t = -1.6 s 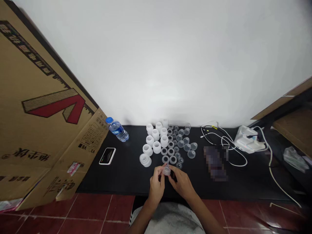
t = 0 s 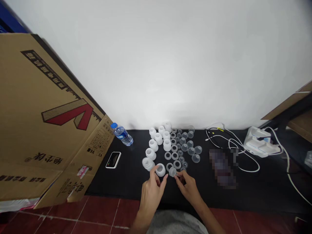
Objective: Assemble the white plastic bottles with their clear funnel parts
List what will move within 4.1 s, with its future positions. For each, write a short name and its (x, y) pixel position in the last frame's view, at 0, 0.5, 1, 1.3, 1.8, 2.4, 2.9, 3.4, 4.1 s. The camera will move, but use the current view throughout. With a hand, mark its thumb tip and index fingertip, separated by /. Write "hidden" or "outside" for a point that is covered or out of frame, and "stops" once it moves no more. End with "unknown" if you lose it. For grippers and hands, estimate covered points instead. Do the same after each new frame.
white plastic bottle: (160, 170) (161, 172) (162, 179) (162, 178) (162, 174) stops
left hand: (164, 175)/(158, 167) (163, 174)/(159, 167) (163, 182)/(161, 174) (163, 182)/(162, 171) (160, 177)/(156, 170) (160, 176)/(156, 166) (160, 176)/(156, 166) (162, 179)/(158, 168) (162, 178)/(158, 168)
right hand: (176, 176)/(176, 178) (173, 179)/(172, 179) (175, 176)/(174, 174) (181, 171)/(180, 176) (183, 170)/(182, 172) (180, 175)/(179, 173) (180, 175)/(179, 174) (182, 172)/(185, 186) (181, 173)/(182, 183)

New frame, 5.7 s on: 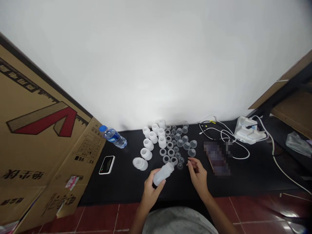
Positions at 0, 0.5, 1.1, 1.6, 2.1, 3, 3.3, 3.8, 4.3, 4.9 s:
translucent screw ring with clear nipple: (171, 166) (169, 165) (173, 170) (174, 170) (174, 170) (174, 172) (174, 172) (174, 175) (159, 173) (155, 167)
white plastic bottle: (162, 175) (161, 173) (163, 175) (163, 175) (163, 175) (164, 176) (164, 177) (168, 179) (159, 174) (155, 167)
clear plastic cap: (192, 153) (188, 158) (184, 165) (178, 168) (177, 168) (177, 171) (177, 171) (176, 174) (159, 171) (155, 165)
left hand: (163, 180)/(161, 171) (161, 178)/(161, 170) (164, 180)/(163, 171) (164, 179)/(163, 170) (164, 180)/(163, 171) (164, 181)/(164, 172) (164, 181)/(165, 172) (168, 185)/(167, 173) (162, 176)/(158, 169) (158, 172)/(152, 164)
right hand: (189, 162)/(188, 159) (187, 160)/(189, 155) (188, 163)/(189, 164) (183, 168)/(182, 164) (183, 169)/(182, 169) (181, 169)/(183, 175) (182, 171)/(181, 175) (177, 184)/(177, 172) (184, 172)/(181, 168) (180, 167)/(180, 167)

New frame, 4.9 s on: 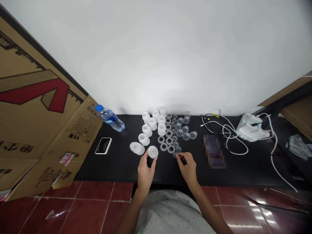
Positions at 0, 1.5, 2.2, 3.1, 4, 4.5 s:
translucent screw ring: (171, 150) (171, 150) (169, 150) (169, 153) (172, 157) (173, 158)
left hand: (155, 158)/(149, 150) (165, 161)/(171, 151) (166, 158)/(172, 151) (166, 157)/(169, 155) (170, 162)/(172, 158) (170, 162)/(173, 159)

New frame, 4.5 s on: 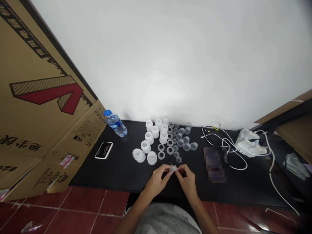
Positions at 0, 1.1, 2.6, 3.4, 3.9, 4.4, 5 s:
left hand: (171, 172)/(173, 169) (170, 174)/(174, 169) (164, 170)/(161, 156) (168, 170)/(170, 158) (167, 175)/(171, 169) (167, 178)/(172, 171) (168, 172)/(171, 167)
right hand: (176, 169)/(178, 172) (176, 170)/(176, 172) (177, 168)/(177, 169) (177, 168)/(176, 170) (175, 170)/(175, 171) (173, 169)/(174, 172) (173, 165)/(172, 165)

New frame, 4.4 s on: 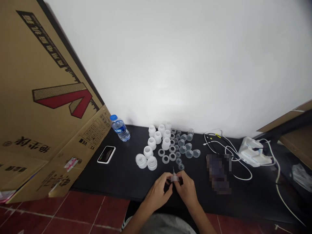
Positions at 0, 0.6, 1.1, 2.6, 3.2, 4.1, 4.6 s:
clear funnel-shaped nipple: (174, 175) (172, 171) (169, 172) hidden hidden (181, 173) (181, 177)
translucent screw ring: (174, 178) (173, 174) (169, 174) hidden hidden (180, 175) (178, 176)
white plastic bottle: (166, 144) (166, 144) (166, 144) (166, 144) (176, 159) (163, 176) (163, 179)
left hand: (170, 186)/(174, 179) (170, 179)/(173, 175) (165, 175)/(168, 174) (167, 175)/(171, 176) (166, 175)/(168, 168) (163, 179)/(162, 171) (163, 182)/(162, 174)
right hand: (175, 177)/(176, 180) (175, 172)/(175, 173) (172, 180)/(169, 171) (166, 144)/(171, 141) (179, 156)/(182, 157) (182, 166)/(178, 174) (182, 173)/(176, 172)

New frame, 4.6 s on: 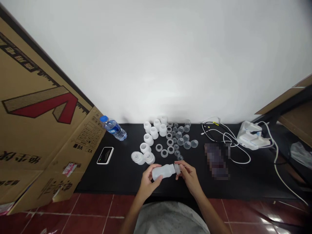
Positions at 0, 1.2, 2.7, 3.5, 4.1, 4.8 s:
right hand: (180, 165)/(175, 164) (178, 172)/(178, 169) (178, 173)/(179, 173) (177, 168)/(176, 169) (177, 166)/(181, 178) (172, 173)/(172, 162)

